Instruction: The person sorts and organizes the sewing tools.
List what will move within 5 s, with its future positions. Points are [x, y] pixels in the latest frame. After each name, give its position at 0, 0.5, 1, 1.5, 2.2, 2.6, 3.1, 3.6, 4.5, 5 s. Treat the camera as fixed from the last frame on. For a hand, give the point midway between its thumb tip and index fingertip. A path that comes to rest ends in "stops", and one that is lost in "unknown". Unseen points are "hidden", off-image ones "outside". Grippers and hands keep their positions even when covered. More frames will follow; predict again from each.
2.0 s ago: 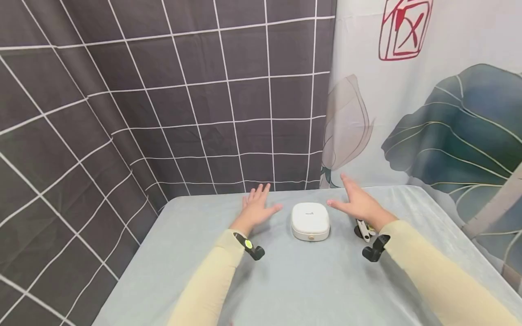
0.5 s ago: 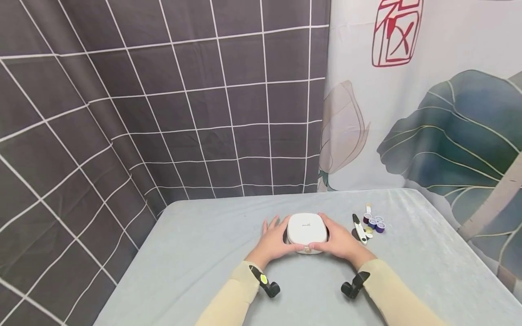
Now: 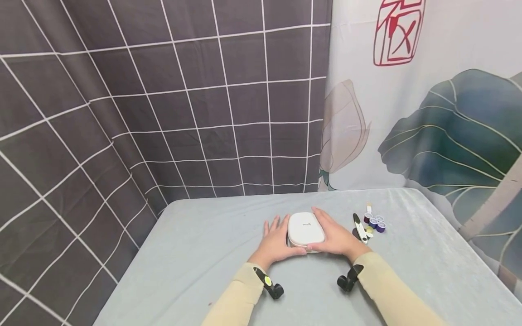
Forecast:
right hand: [314, 227] [312, 228] [311, 228] [311, 227] [313, 220] [314, 221] [314, 219] [313, 212] [314, 191] [316, 182]

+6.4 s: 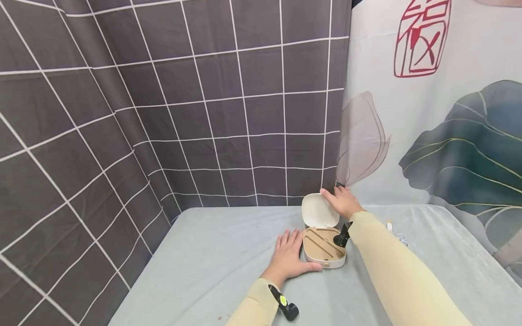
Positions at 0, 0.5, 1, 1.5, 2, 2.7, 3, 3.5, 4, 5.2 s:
right hand: [334, 190] [339, 190] [343, 213] [340, 239] [334, 249] stops

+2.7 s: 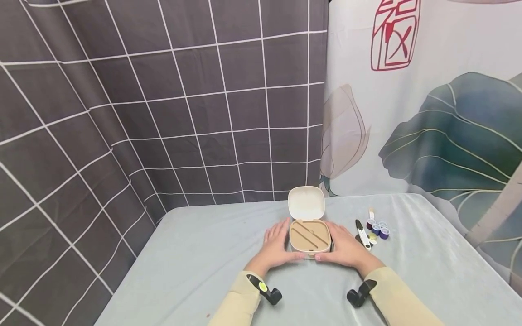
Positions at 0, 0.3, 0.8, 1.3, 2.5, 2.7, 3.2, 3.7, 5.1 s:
tan grooved insert tray: [310, 236] [312, 236] [316, 237] [315, 238] [312, 234] [305, 231] [278, 231] [261, 236] [254, 228]
left hand: [301, 235] [311, 228] [320, 236] [318, 238] [316, 234] [311, 231] [286, 233] [267, 237] [260, 230]

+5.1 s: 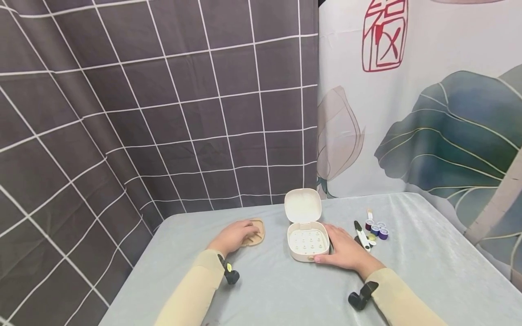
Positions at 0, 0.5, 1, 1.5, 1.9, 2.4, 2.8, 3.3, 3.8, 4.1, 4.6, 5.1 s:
purple thread spool: [383, 235] [383, 235] [383, 235] [383, 235] [383, 235] [383, 235] [383, 233] [383, 230] [385, 232] [384, 232] [383, 228] [371, 217]
left hand: [259, 235] [264, 228] [297, 236] [306, 243] stops
right hand: [319, 242] [320, 242] [320, 242] [320, 242] [320, 246] [337, 229] [367, 215] [386, 226] [388, 235] [388, 235] [386, 229] [373, 218]

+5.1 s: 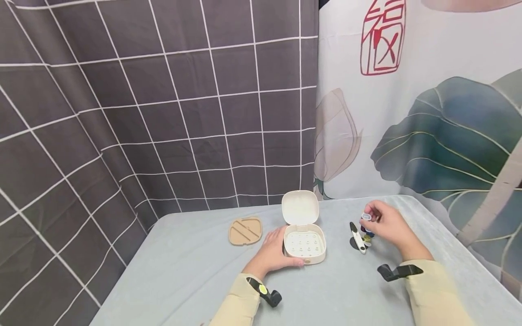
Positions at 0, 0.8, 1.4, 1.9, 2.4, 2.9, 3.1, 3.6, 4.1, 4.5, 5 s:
purple thread spool: [367, 218] [324, 216] [302, 225] [296, 228] [294, 229] [292, 233] stops
right hand: [369, 219] [326, 219] [303, 226] [297, 230] [296, 235] [294, 236] [293, 237] [295, 237] [307, 223] [340, 215] [374, 216]

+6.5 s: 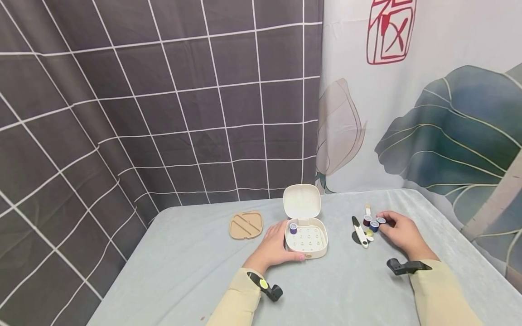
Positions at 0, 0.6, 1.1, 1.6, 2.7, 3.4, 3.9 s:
blue thread spool: [381, 222] [385, 217] [369, 209] [340, 209] [306, 223] [302, 224] [302, 228]
right hand: [385, 224] [390, 218] [373, 209] [345, 207] [310, 224] [307, 227] [307, 229]

